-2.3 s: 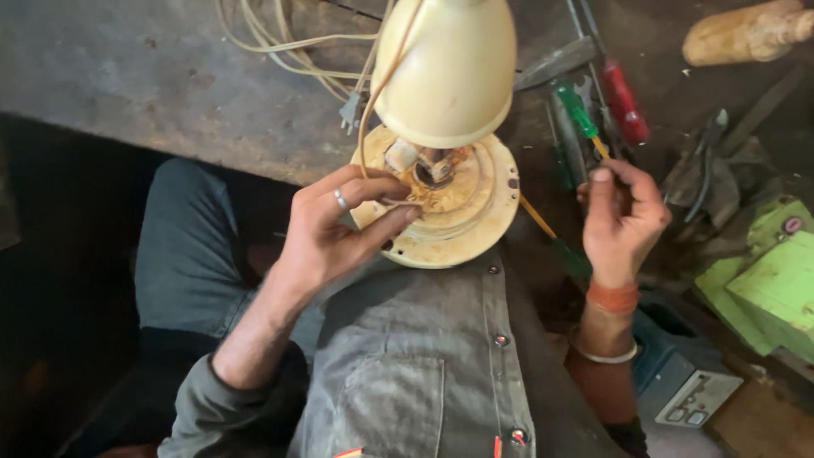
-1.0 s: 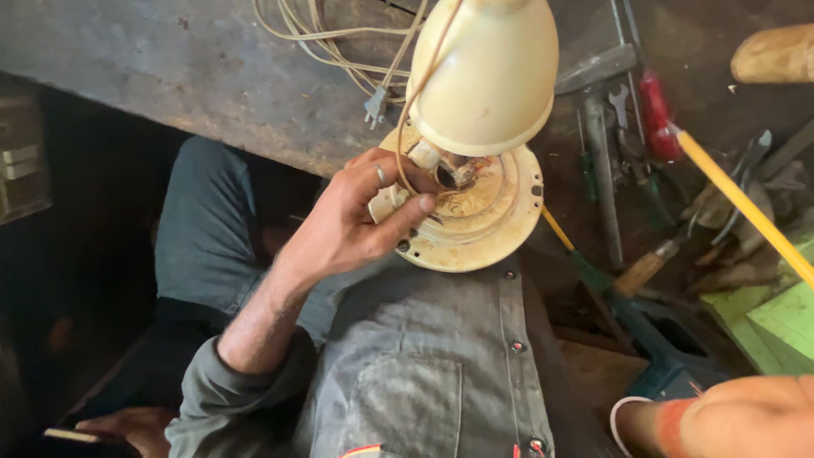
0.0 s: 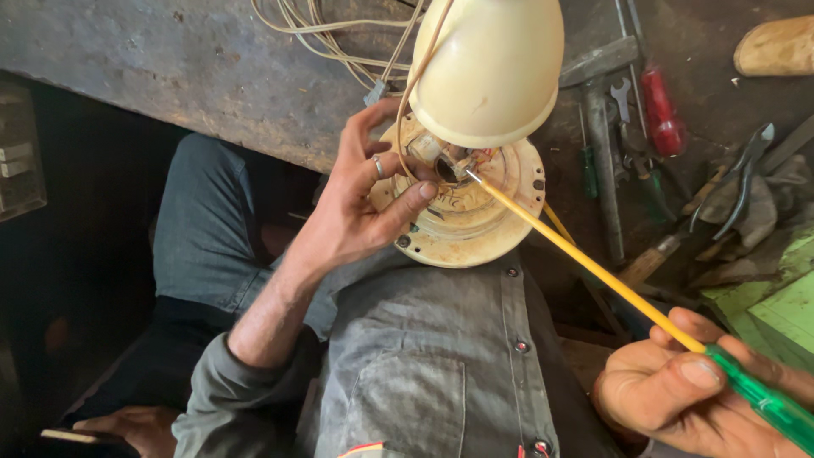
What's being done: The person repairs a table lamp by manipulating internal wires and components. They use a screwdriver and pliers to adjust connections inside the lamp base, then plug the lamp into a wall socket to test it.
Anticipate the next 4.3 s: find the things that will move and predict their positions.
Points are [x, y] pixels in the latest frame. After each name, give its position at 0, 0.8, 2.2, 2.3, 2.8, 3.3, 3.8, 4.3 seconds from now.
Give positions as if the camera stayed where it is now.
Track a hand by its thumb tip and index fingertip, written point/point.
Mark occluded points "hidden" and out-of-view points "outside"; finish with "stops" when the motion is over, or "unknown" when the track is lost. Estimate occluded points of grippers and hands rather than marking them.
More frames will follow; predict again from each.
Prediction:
long screwdriver with yellow shaft and green handle: [642, 305] [644, 291] [692, 242] [679, 242] [686, 246] [690, 257] [686, 264] [697, 256]
cream lamp with round base, rod and two cups: [483, 87] [484, 84] [470, 77] [472, 81] [481, 87] stops
left hand: [433, 193]/[428, 175] [429, 188]/[424, 175] [428, 210]/[416, 193] [430, 213]/[417, 195] [434, 207]/[420, 193] [435, 207]/[420, 195] [440, 206]/[423, 185] [441, 205]/[423, 185]
right hand: [719, 363]/[706, 336] [741, 344]/[784, 333] [767, 302]/[784, 271] [769, 303]/[779, 271] [773, 308]/[774, 285] [763, 324]/[786, 306] [739, 321]/[786, 313] [761, 332]/[801, 328]

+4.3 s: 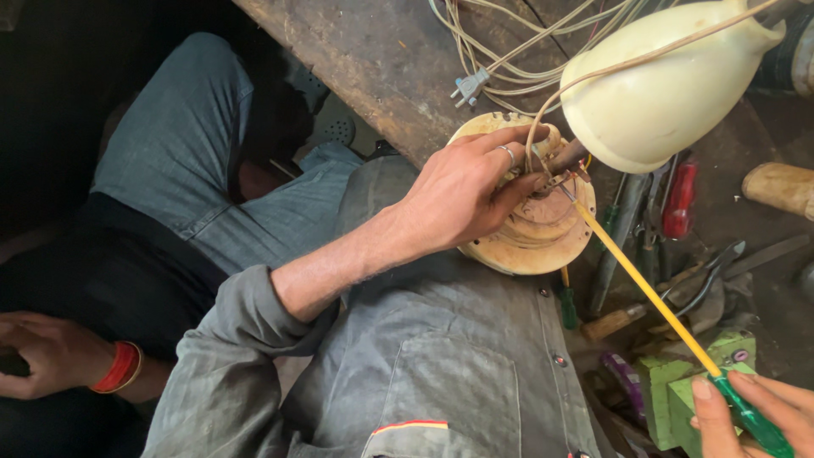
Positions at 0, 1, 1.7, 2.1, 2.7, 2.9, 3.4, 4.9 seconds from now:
long screwdriver with yellow shaft and green handle: [670, 318] [655, 321] [628, 334] [602, 344] [597, 351] [593, 354] [588, 350] [587, 354]
cream lamp with round base, rod and two cups: [646, 99] [629, 96] [622, 107] [604, 111] [602, 113] [602, 113] [595, 112] [603, 117]
left hand: [539, 188]/[526, 164] [535, 196]/[543, 172] [531, 197]/[546, 180] [540, 191]/[555, 173] [545, 190]/[554, 175] [542, 190]/[547, 175] [537, 189]/[552, 172] [539, 187]/[551, 170]
right hand: [706, 392]/[735, 396] [704, 390]/[716, 381] [665, 406]/[681, 412] [642, 402]/[656, 398] [629, 405]/[645, 396] [624, 401]/[629, 397] [623, 406]/[630, 404] [619, 413]/[632, 403]

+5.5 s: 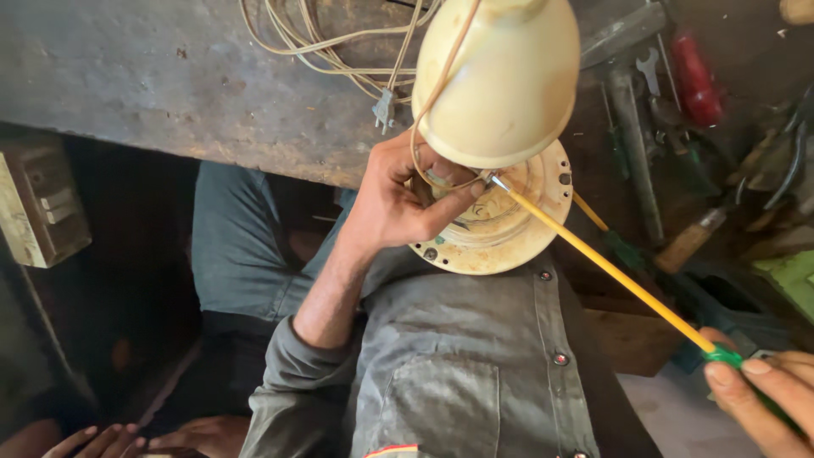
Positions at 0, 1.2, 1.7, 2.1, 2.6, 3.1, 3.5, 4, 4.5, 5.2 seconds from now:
long screwdriver with yellow shaft and green handle: [651, 300] [600, 298] [602, 299] [607, 298] [714, 239] [599, 127] [589, 125] [656, 165] [587, 292] [593, 289]
cream lamp with round base, rod and two cups: [496, 92] [467, 70] [471, 69] [474, 78] [480, 84] [503, 85] [486, 92] [491, 88] [491, 85] [489, 77]
left hand: [477, 187]/[452, 191] [470, 176]/[457, 176] [469, 173]/[456, 177] [471, 176]/[459, 182] [472, 182]/[456, 185] [462, 199]/[460, 177] [451, 205]/[449, 188] [453, 202]/[445, 191] [462, 197]/[454, 188] [463, 194]/[455, 192]
right hand: [708, 357]/[712, 357] [660, 373]/[654, 359] [643, 374]/[660, 353] [652, 357]/[685, 334] [726, 328]/[739, 328] [604, 190]/[626, 184] [588, 185]/[611, 176] [649, 248]/[656, 231] [624, 340]/[643, 320] [630, 343]/[644, 316]

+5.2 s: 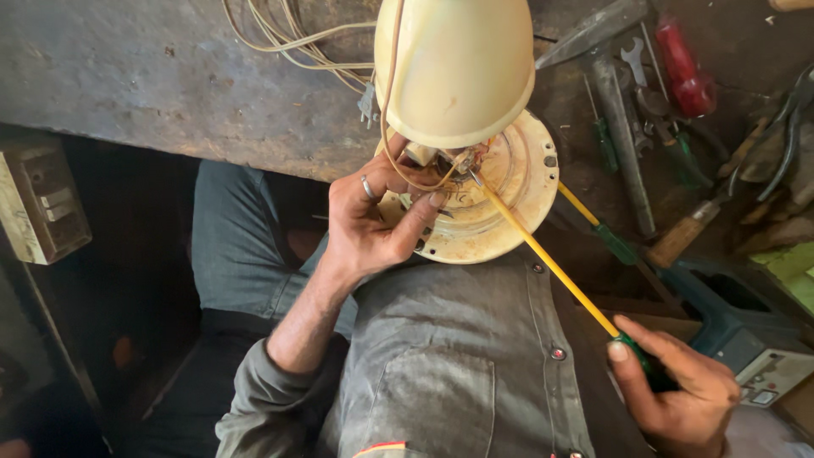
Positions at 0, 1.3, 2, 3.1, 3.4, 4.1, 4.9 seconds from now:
long screwdriver with yellow shaft and green handle: [575, 291] [660, 239] [638, 226] [666, 242] [664, 245] [676, 242] [677, 243]
cream lamp with round base, rod and two cups: [454, 79] [460, 74] [431, 60] [452, 72] [463, 74] [461, 79] [459, 85]
left hand: [435, 194]/[426, 192] [436, 220]/[424, 190] [428, 202]/[408, 149] [442, 209]/[425, 183] [441, 206]/[424, 183] [438, 205]/[422, 181] [439, 202]/[425, 187]
right hand: [614, 346]/[626, 318] [741, 288]/[741, 271] [721, 283]/[732, 268] [725, 295]/[756, 284] [725, 301]/[756, 289] [743, 303]/[772, 306] [746, 308]/[775, 313]

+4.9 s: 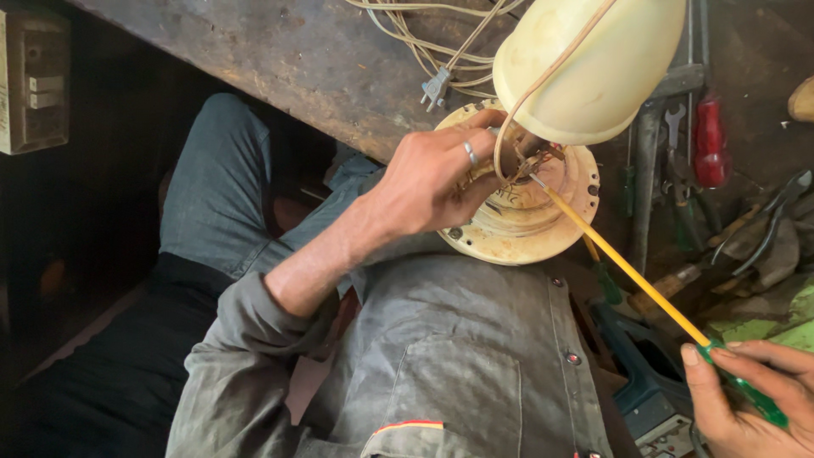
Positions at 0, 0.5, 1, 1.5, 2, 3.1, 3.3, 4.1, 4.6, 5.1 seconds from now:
long screwdriver with yellow shaft and green handle: [655, 296] [654, 303] [653, 302] [649, 308] [647, 314] [618, 324] [623, 321] [622, 326] [625, 333] [627, 326]
cream lamp with round base, rod and two cups: [580, 74] [584, 74] [582, 73] [585, 82] [586, 79] [581, 88] [578, 85] [577, 92] stops
left hand: [502, 181]/[507, 158] [503, 179]/[515, 166] [499, 183]/[510, 173] [501, 187]/[507, 176] [502, 195]/[499, 179] [508, 180]/[507, 175] stops
right hand: [697, 366]/[721, 374] [686, 373]/[726, 351] [693, 377]/[729, 367] [685, 370]/[716, 380] [680, 380]/[710, 382] [657, 392]/[688, 378] [651, 388]/[691, 378] [657, 384]/[680, 377] [656, 392]/[691, 387] [659, 388]/[686, 380]

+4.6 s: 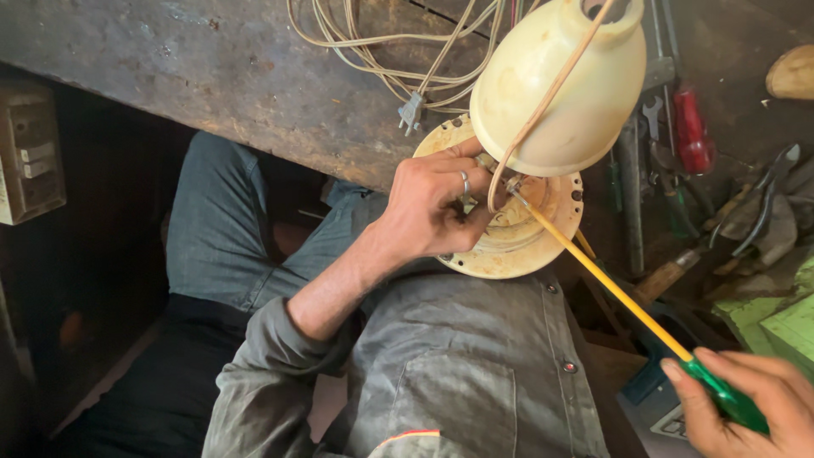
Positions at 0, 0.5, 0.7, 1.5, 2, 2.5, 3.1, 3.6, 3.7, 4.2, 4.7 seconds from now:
long screwdriver with yellow shaft and green handle: [639, 312] [639, 305] [637, 301] [718, 217] [674, 203] hidden hidden hidden hidden hidden hidden
cream lamp with round base, rod and two cups: [555, 97] [550, 95] [546, 92] [540, 84] [604, 144] [585, 238] [565, 288] [571, 244] [574, 222] [596, 159] [651, 177]
bundled beige power cord with plug: [387, 46] [387, 46] [387, 46] [387, 46] [387, 46] [387, 46] [387, 46] [387, 46] [387, 46] [387, 46] [443, 29]
left hand: [489, 198]/[495, 195] [482, 201]/[494, 195] [490, 197]/[494, 191] [500, 195]/[487, 193] [538, 130]/[520, 32] [613, 262]/[605, 181] [587, 320]/[573, 169] [541, 243]/[563, 144] [548, 231]/[562, 124] [579, 231]/[585, 89] [429, 145]/[428, 114]
right hand: [677, 366]/[710, 357] [679, 362]/[704, 351] [679, 357]/[700, 348] [732, 298]/[754, 293] [686, 241]/[705, 244] [671, 232]/[688, 216] unknown

